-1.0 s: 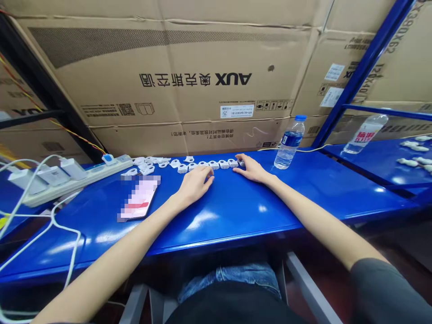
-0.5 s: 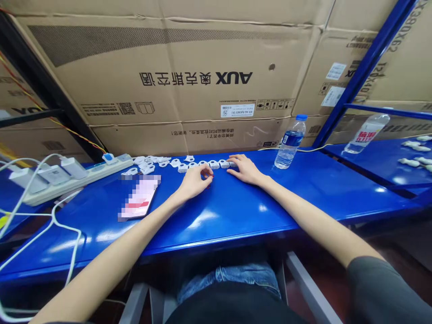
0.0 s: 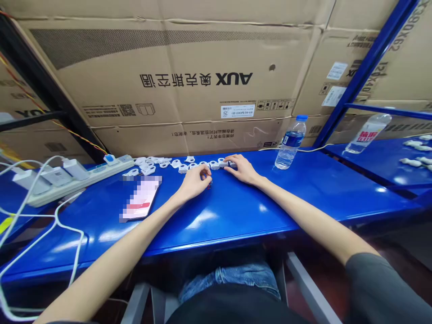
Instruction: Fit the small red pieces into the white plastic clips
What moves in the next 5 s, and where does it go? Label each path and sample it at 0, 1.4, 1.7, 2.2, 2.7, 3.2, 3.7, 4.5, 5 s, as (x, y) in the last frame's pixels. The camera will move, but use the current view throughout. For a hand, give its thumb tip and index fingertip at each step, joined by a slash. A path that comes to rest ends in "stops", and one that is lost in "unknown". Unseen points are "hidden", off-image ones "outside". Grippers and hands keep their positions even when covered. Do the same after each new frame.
white plastic clip: (230, 164) (215, 170) (215, 169) (217, 170) (216, 171) (216, 168) stops
small red piece: (206, 176) (202, 168) (202, 169) (206, 169) (210, 168) (214, 168) (213, 168) hidden hidden
left hand: (208, 178)/(211, 176) (210, 168)/(207, 165) (210, 169)/(208, 168) (213, 170)/(212, 168) (212, 170)/(207, 164) (216, 169)/(209, 164) (216, 168)/(209, 164) (212, 167)/(208, 163) (212, 166)/(208, 163)
right hand: (225, 168)/(223, 163) (219, 181)/(215, 174) (220, 181)/(216, 174) (221, 182)/(216, 175) (220, 182)/(216, 176) (219, 179)/(216, 170) stops

